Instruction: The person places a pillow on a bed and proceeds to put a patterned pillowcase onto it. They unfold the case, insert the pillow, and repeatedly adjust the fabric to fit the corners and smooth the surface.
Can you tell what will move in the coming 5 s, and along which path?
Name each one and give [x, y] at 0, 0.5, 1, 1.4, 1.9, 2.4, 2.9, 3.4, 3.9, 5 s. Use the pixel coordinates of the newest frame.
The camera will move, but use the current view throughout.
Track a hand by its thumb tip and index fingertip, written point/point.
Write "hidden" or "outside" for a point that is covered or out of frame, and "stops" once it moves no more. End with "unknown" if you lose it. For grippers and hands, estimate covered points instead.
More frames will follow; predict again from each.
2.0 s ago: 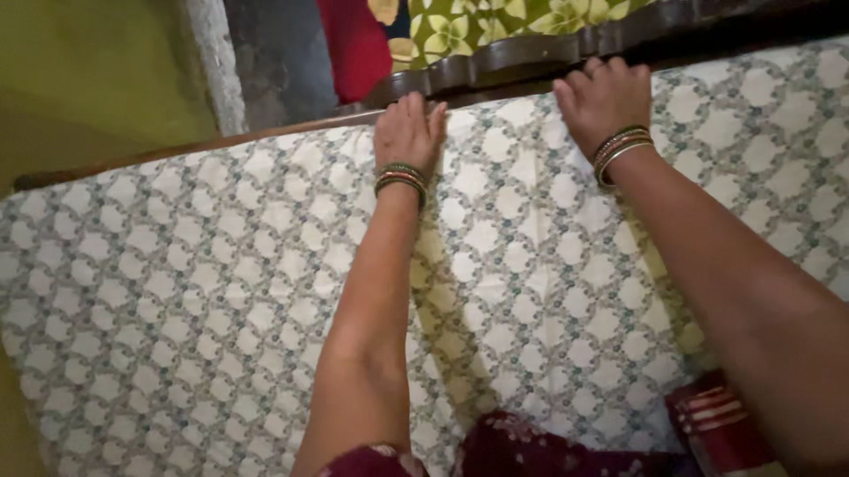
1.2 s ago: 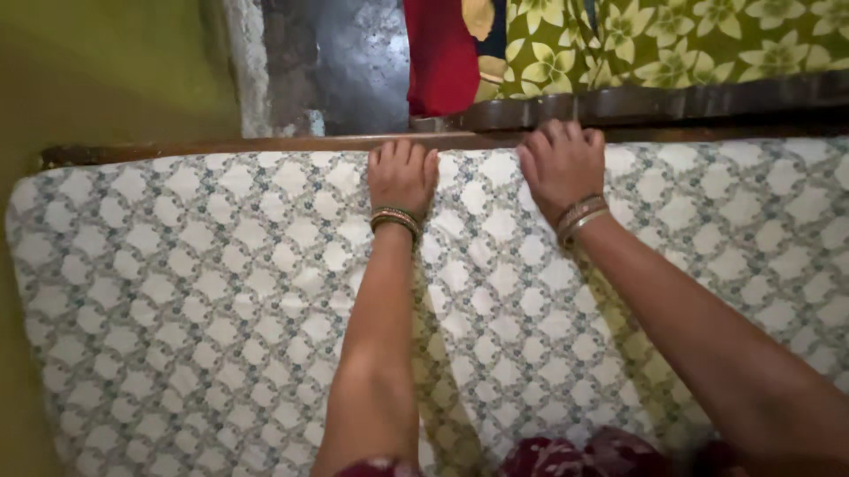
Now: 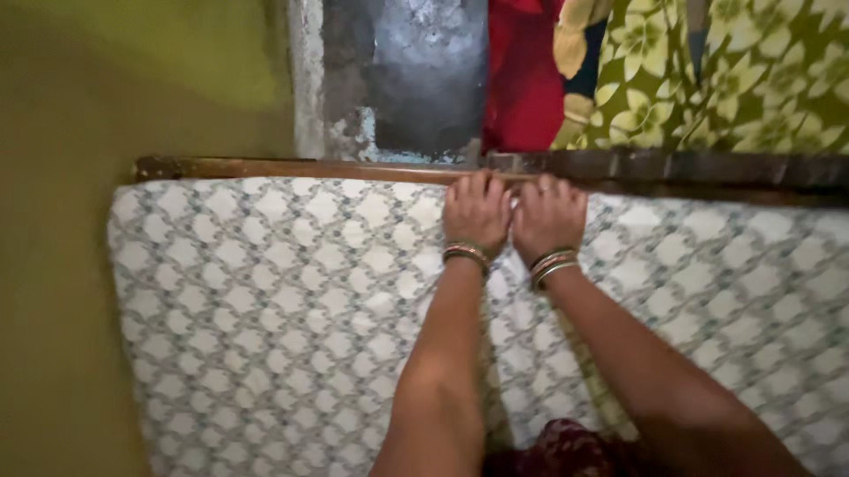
left hand: [509, 193]/[499, 179] [534, 210]/[525, 193] [422, 292]/[417, 250] [361, 149]/[347, 145] [345, 141]/[333, 133] [359, 129]/[349, 117] [327, 144]/[316, 133] [260, 132]/[249, 126] [242, 191]/[235, 189] [463, 271]/[453, 233]
right hand: [519, 205]/[526, 196] [547, 203]/[557, 200] [430, 295]/[413, 253] [392, 166]/[416, 155] [399, 172]/[411, 149] [422, 157]/[439, 154] [381, 165]/[402, 156] [277, 163]/[297, 140] [305, 246]/[317, 213] [470, 267]/[493, 240]

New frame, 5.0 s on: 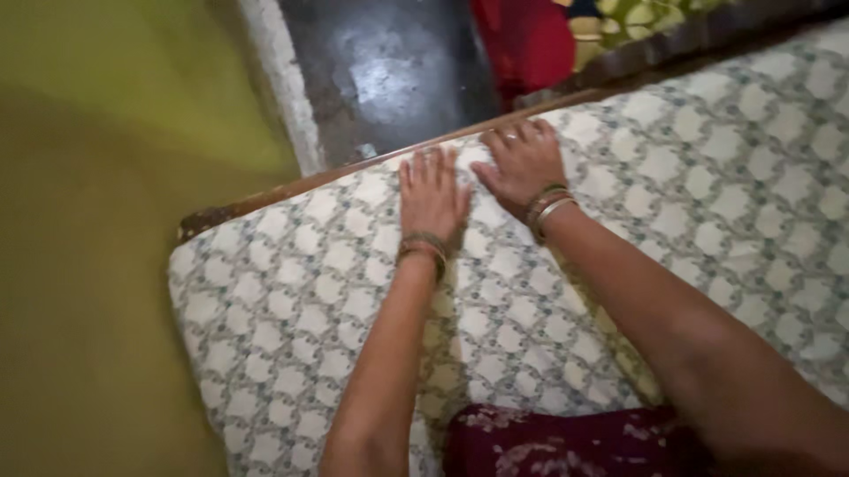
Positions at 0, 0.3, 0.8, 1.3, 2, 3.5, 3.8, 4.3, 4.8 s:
left hand: [468, 186]/[450, 151] [447, 157]/[433, 161] [522, 151]/[502, 130] [557, 160]/[547, 121] [597, 105]/[574, 100] [606, 95]/[580, 96] [605, 97]/[581, 95] [602, 95]/[577, 82] [605, 96]/[581, 79]
right hand: [476, 166]/[489, 137] [462, 149]/[472, 150] [540, 128]/[556, 110] [586, 131]/[594, 100] [630, 80]/[642, 84] outside outside outside outside

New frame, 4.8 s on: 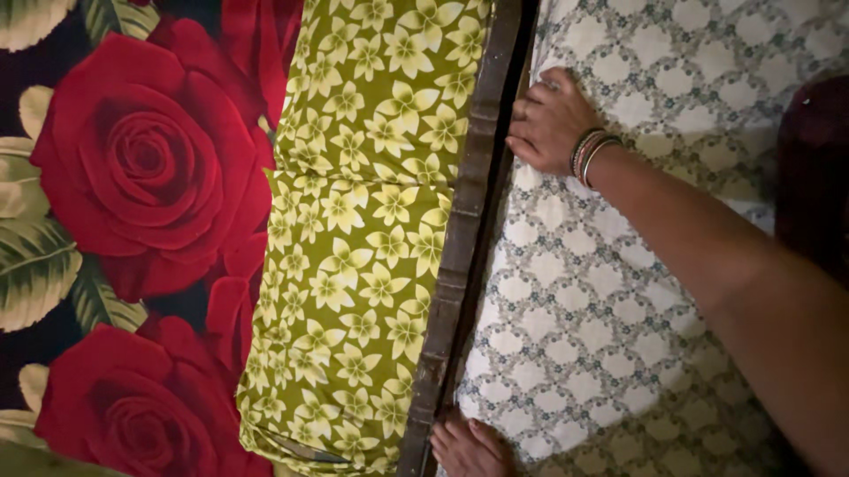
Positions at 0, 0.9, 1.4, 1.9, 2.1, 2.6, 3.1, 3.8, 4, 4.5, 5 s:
left hand: [473, 417]/[450, 405] [534, 162]/[492, 182] [532, 176]/[488, 182] [543, 138]/[488, 132] [548, 129]/[493, 119] [547, 144]/[497, 130] [545, 147]/[493, 130] [537, 154]/[492, 133] [532, 149]/[488, 129] [531, 157]/[485, 138] [531, 146]/[482, 131]
right hand: [508, 141]/[517, 134] [490, 108]/[516, 94] [524, 71]/[534, 52] [497, 63]/[514, 59] [498, 63]/[510, 55] [508, 49]/[552, 44] outside outside [746, 43]/outside [568, 147]/[596, 107] [593, 346]/[629, 316]

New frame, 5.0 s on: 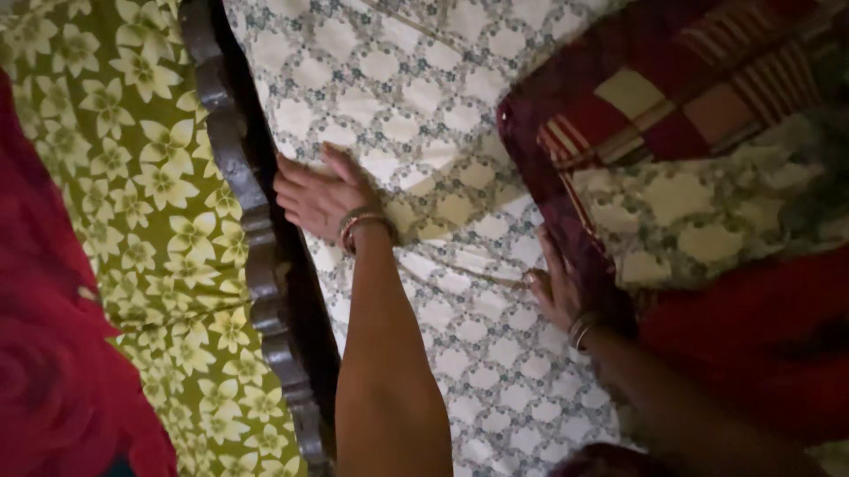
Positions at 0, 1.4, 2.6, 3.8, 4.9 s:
red checkered pillow: [683, 113] [683, 113] [683, 113] [810, 123] [780, 97]
white patterned pillowcase: [696, 212] [696, 212] [696, 212] [696, 212] outside
bundle of red and patterned cloth: [756, 338] [756, 338] [756, 338] outside outside
left hand: [323, 140]/[273, 154] [632, 72]/[625, 56] outside [792, 182]/[662, 169] [733, 298]/[673, 229]
right hand: [533, 275]/[546, 228] [711, 220]/[707, 176] outside outside outside

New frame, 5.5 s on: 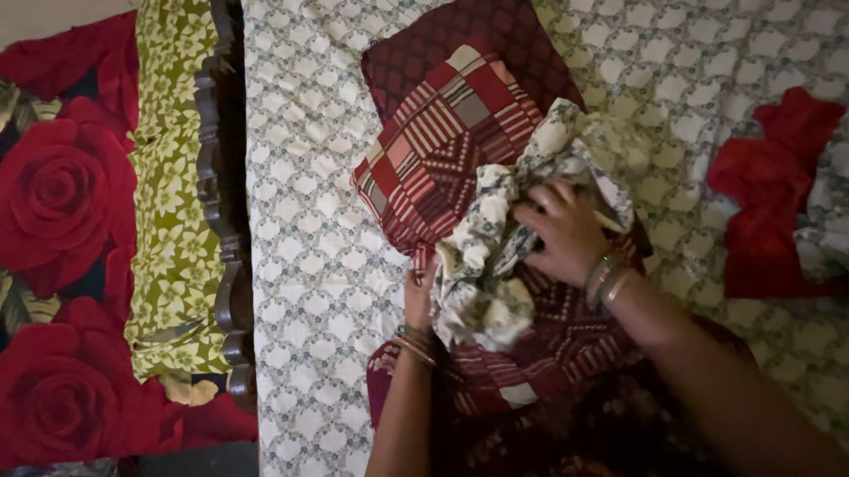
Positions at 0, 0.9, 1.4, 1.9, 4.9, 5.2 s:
red checkered pillow: [471, 166] [557, 258] [558, 249] [544, 226] [390, 144] [390, 144]
white patterned pillowcase: [517, 219] [517, 202] [517, 202] [517, 202] [558, 124] [521, 206]
dark maroon pillow: [464, 40] [522, 54] [718, 96] [782, 184] stops
left hand: [434, 266]/[427, 258] [416, 267]/[432, 255] [402, 213]/[415, 198] [427, 248]/[409, 225] [383, 172]/[378, 133] [457, 291]/[456, 270]
right hand: [534, 252]/[516, 214] [573, 161]/[582, 146] [690, 143]/[751, 130] [743, 195]/[796, 156] [792, 71]/[778, 48] [616, 259]/[618, 236]

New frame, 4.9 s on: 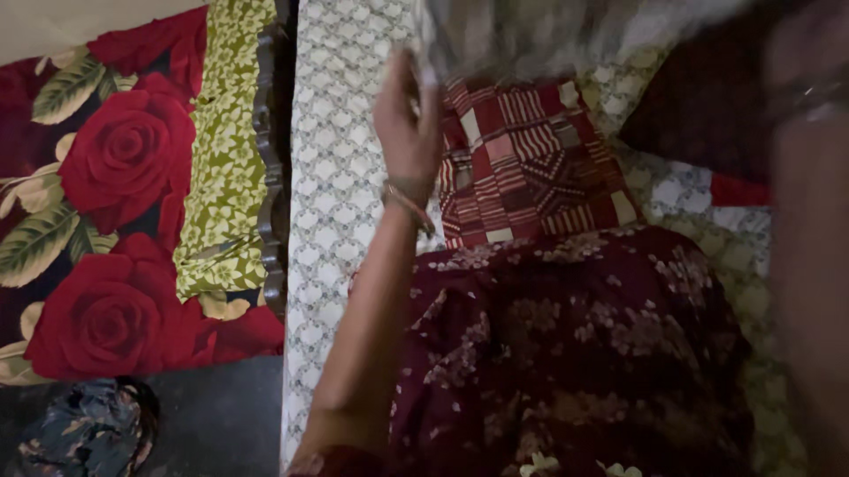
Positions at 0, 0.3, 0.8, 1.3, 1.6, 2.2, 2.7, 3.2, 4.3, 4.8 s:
white patterned pillowcase: [557, 33] [531, 147] [529, 160] [506, 104] [519, 93] [525, 145] [516, 146] [523, 140] [515, 118] [520, 100]
left hand: [426, 83]/[424, 55] [474, 229]/[474, 213] [509, 281]/[513, 274] [420, 52]/[381, 56] [478, 168]/[464, 177] [430, 191]/[419, 197] [470, 218]/[445, 170] [472, 230]/[475, 226] [470, 163]/[492, 157] [522, 221]/[507, 205]
right hand: [740, 16]/[731, 5] [615, 206]/[619, 193] [609, 219]/[597, 207] [659, 43]/[650, 27] [587, 163]/[600, 137] [635, 199]/[644, 167] [561, 207]/[559, 181] [522, 225]/[511, 210] [538, 176]/[534, 168] [482, 171]/[495, 160]

